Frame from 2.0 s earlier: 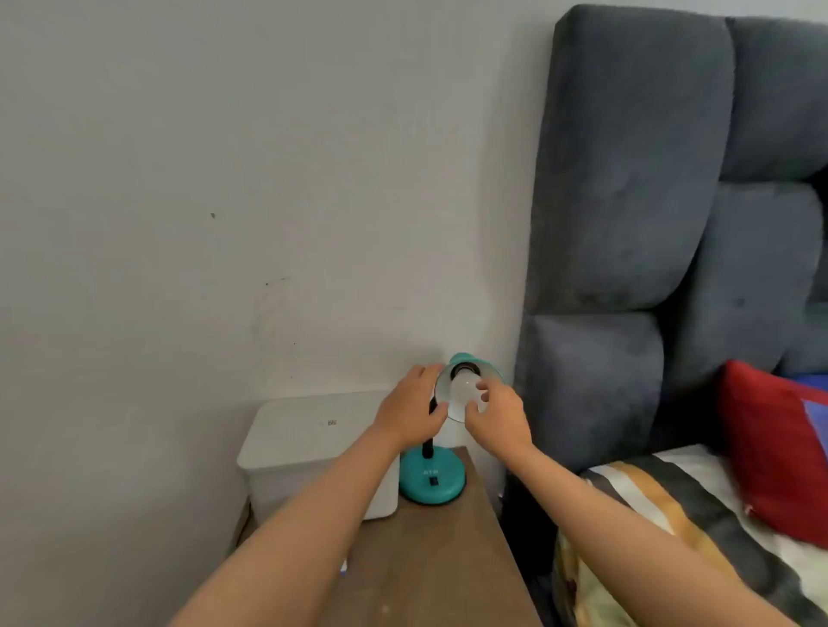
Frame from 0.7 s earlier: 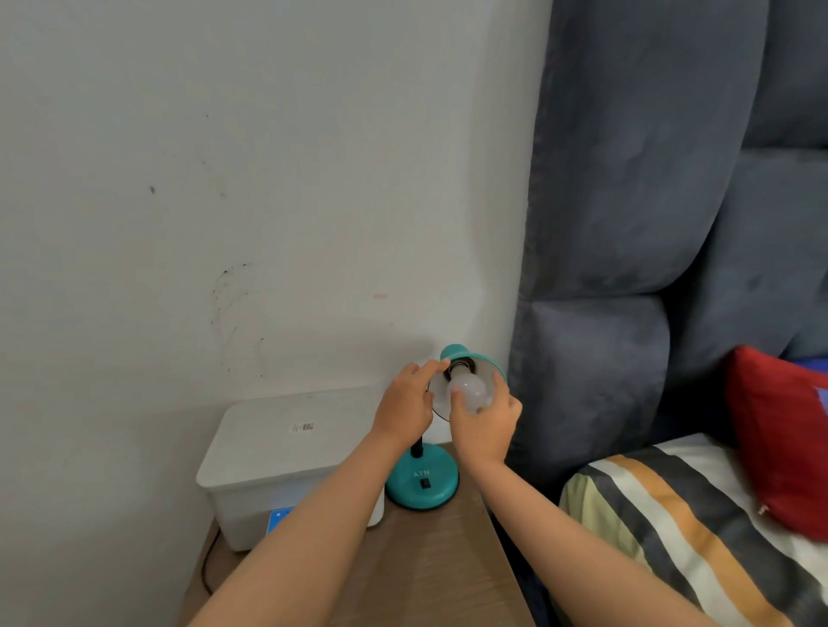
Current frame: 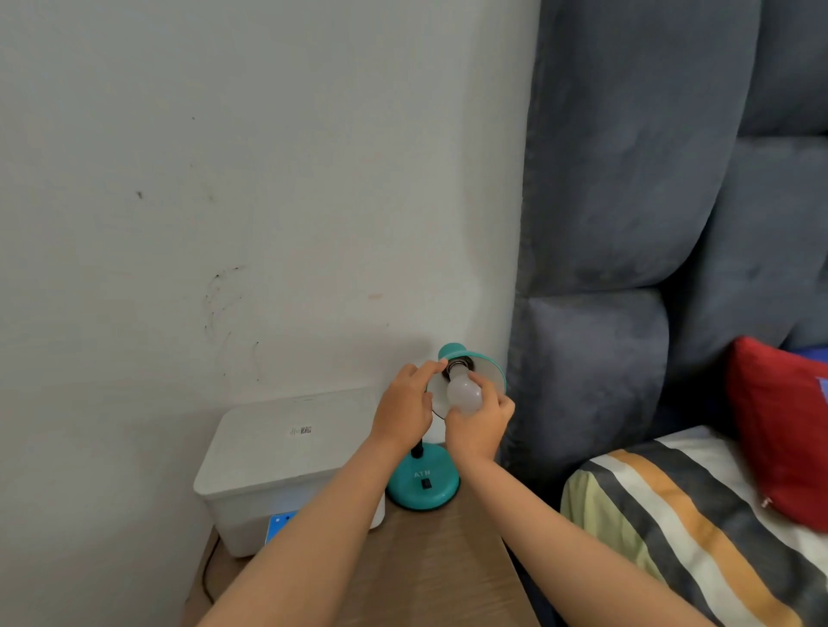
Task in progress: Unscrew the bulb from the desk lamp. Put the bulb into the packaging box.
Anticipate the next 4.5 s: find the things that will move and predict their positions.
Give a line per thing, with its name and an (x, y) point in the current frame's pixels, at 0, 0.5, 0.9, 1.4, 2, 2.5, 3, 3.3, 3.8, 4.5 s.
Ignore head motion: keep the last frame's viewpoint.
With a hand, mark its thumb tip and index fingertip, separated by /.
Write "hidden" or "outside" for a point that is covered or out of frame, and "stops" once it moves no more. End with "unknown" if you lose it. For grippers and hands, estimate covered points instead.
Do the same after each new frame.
white light bulb (old): (463, 390) (467, 389) (468, 391) (469, 391) (467, 393) (468, 394) (468, 394) (471, 393) (484, 401) (353, 604)
blue and white bulb packaging box: (279, 529) (279, 529) (279, 529) (279, 529) (279, 529) (279, 529) (279, 529) (279, 529) (285, 545) (294, 569)
left hand: (425, 393)/(446, 361) (427, 392)/(448, 361) (427, 393)/(447, 361) (428, 394)/(447, 362) (426, 395)/(447, 363) (427, 395)/(446, 363) (427, 395)/(446, 364) (428, 394)/(447, 364) (433, 400)/(447, 362) (287, 566)/(280, 524)
right hand: (452, 408)/(469, 375) (449, 399)/(481, 373) (447, 394)/(488, 375) (450, 386)/(497, 382) (449, 409)/(475, 377) (445, 401)/(482, 378) (447, 398)/(480, 374) (452, 393)/(486, 381) (461, 396)/(493, 378) (361, 563)/(393, 543)

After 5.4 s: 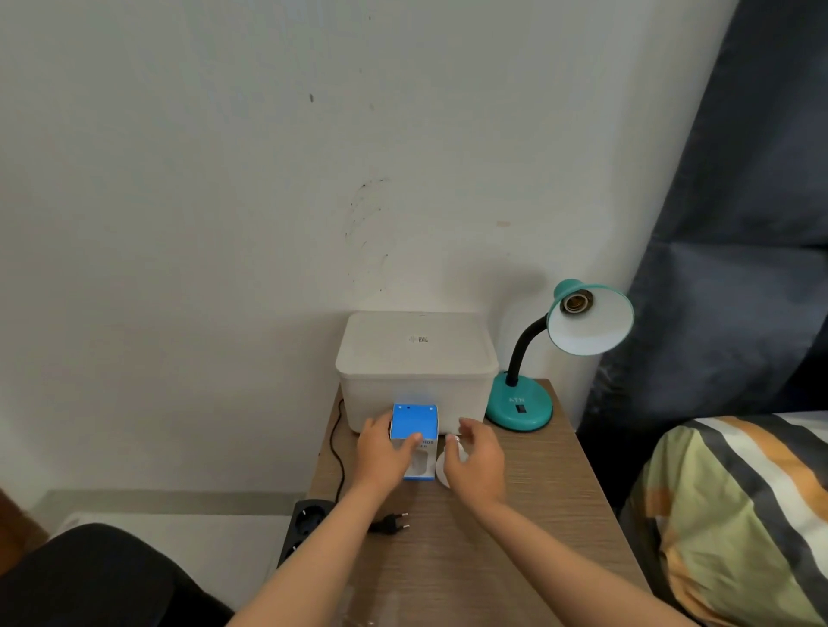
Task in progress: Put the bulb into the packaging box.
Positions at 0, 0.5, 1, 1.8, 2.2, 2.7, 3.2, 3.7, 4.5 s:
white light bulb (new): hidden hidden hidden (409, 428) (407, 425) (426, 412) (463, 458) (456, 473) (460, 447)
left hand: (419, 431)/(406, 410) (417, 435)/(397, 414) (412, 435)/(395, 412) (404, 438)/(396, 388) (406, 447)/(400, 388) (405, 446)/(396, 388) (405, 441)/(385, 396) (403, 443)/(399, 412) (411, 428)/(401, 402)
right hand: (450, 438)/(462, 420) (427, 437)/(434, 418) (429, 440)/(435, 418) (421, 422)/(427, 399) (398, 439)/(413, 412) (420, 415)/(439, 388) (433, 410)/(446, 391) (416, 427)/(421, 411) (460, 436)/(454, 415)

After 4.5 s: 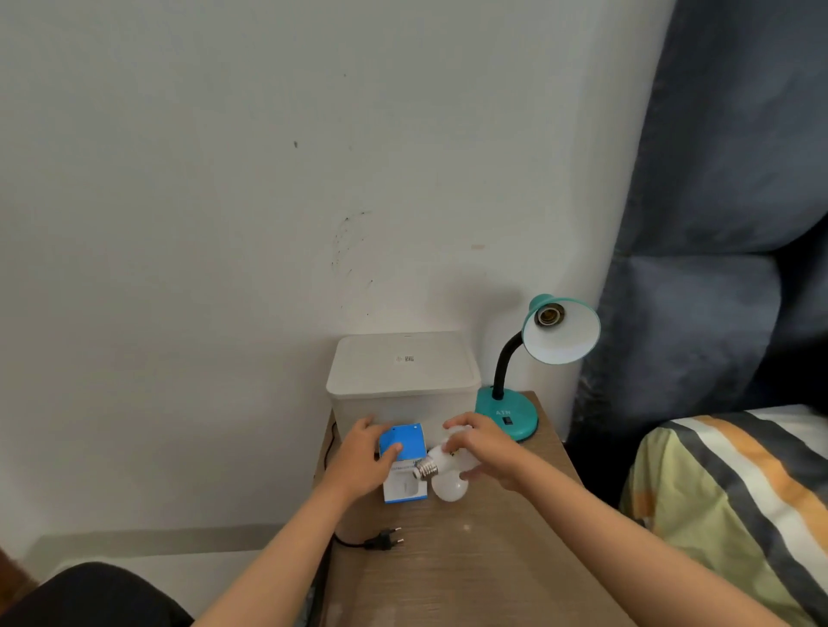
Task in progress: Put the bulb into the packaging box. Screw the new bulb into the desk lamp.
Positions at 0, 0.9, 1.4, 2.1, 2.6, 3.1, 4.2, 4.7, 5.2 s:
white light bulb (new): (446, 458) (579, 336) (564, 330) stops
blue and white bulb packaging box: (404, 462) (405, 422) stops
left hand: (400, 443)/(390, 419) (542, 324)/(547, 298) (531, 318)/(548, 301) (531, 319)/(548, 306) stops
right hand: (446, 447)/(440, 428) (564, 353)/(588, 319) (553, 344)/(566, 316) (549, 338)/(574, 318) (555, 332)/(580, 321) (546, 339)/(570, 319) (548, 339)/(569, 319) (552, 333)/(578, 331) (546, 343)/(579, 324)

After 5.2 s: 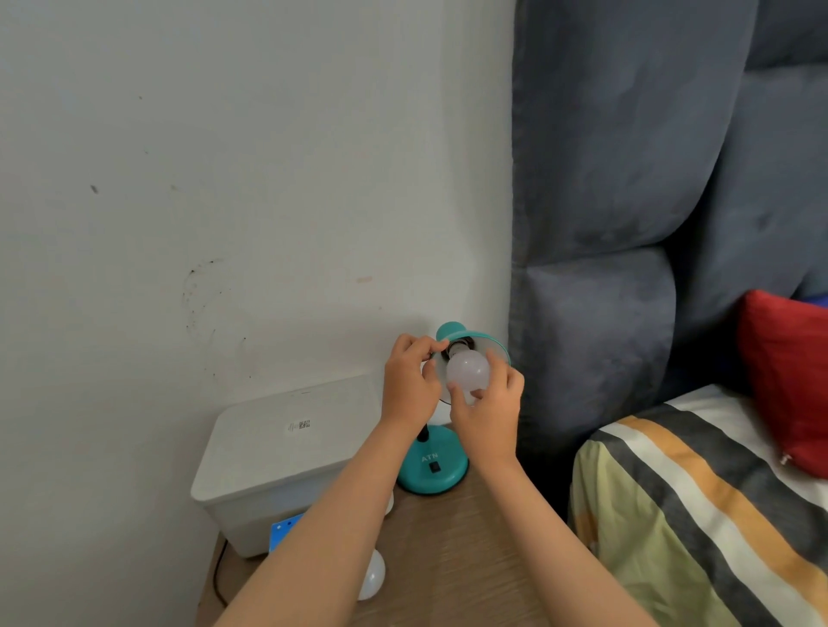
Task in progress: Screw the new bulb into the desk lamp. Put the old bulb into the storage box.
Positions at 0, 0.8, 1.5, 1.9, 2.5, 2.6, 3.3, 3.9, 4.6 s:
left hand: (426, 361)/(445, 345) (425, 360)/(444, 343) (426, 360)/(445, 343) (425, 361)/(444, 343) (425, 361)/(444, 343) (425, 361)/(444, 344) (362, 429)/(341, 397) (279, 481)/(228, 451) (270, 507)/(187, 453)
right hand: (450, 383)/(483, 355) (449, 381)/(477, 350) (450, 380)/(479, 355) (451, 373)/(480, 353) (449, 382)/(473, 351) (452, 380)/(476, 352) (396, 424)/(408, 390) (330, 468)/(357, 411) (328, 491)/(376, 398)

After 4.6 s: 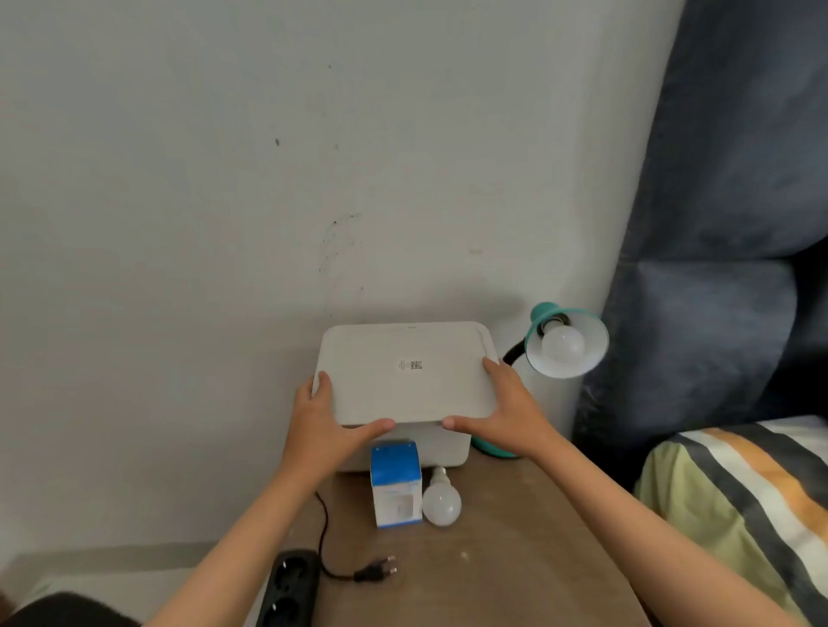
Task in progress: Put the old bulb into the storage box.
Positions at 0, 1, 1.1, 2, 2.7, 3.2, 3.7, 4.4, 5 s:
white light bulb (old): (441, 499) (441, 499) (441, 499) (437, 499) (434, 373) (406, 365) (412, 368) stops
white storage box lid: (408, 371) outside outside (501, 615) (501, 615) (501, 615) (501, 615) outside (455, 485)
left hand: (394, 421)/(325, 368) outside outside (374, 422)/(318, 395) (359, 400)/(316, 388) (360, 401)/(315, 387) (361, 408)/(315, 398) outside (391, 528)/(356, 489)
right hand: (442, 420)/(483, 354) outside outside (426, 517)/(437, 471) (422, 384)/(433, 357) (404, 371)/(423, 352) (423, 398)/(434, 368) outside/(588, 621) (517, 528)/(535, 479)

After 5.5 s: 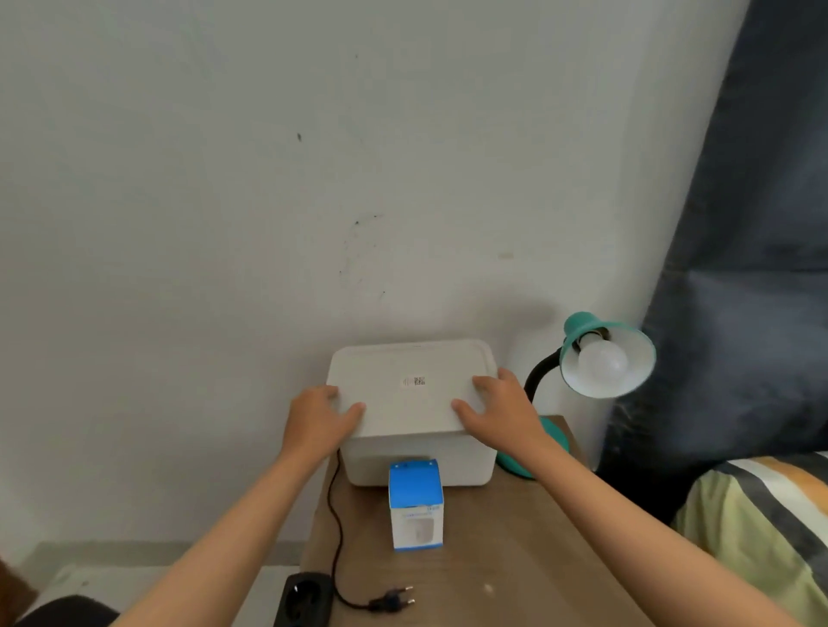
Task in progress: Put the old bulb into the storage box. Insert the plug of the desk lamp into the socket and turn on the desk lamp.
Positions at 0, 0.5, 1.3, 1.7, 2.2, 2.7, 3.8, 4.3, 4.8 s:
black lamp plug with cord: (391, 601) (391, 601) (391, 601) (391, 601) (391, 601) (387, 600) (314, 592) (307, 586) (306, 587)
left hand: (362, 401)/(335, 389) (371, 391)/(348, 387) (391, 383)/(363, 359) (397, 387)/(366, 359) (383, 398)/(372, 367) outside/(293, 585) outside outside outside
right hand: (455, 402)/(475, 401) (455, 395)/(474, 394) (443, 380)/(466, 356) (440, 380)/(463, 356) (448, 393)/(448, 386) (376, 609)/(372, 576) (300, 602)/(306, 597) (295, 590)/(304, 587) (293, 595)/(303, 588)

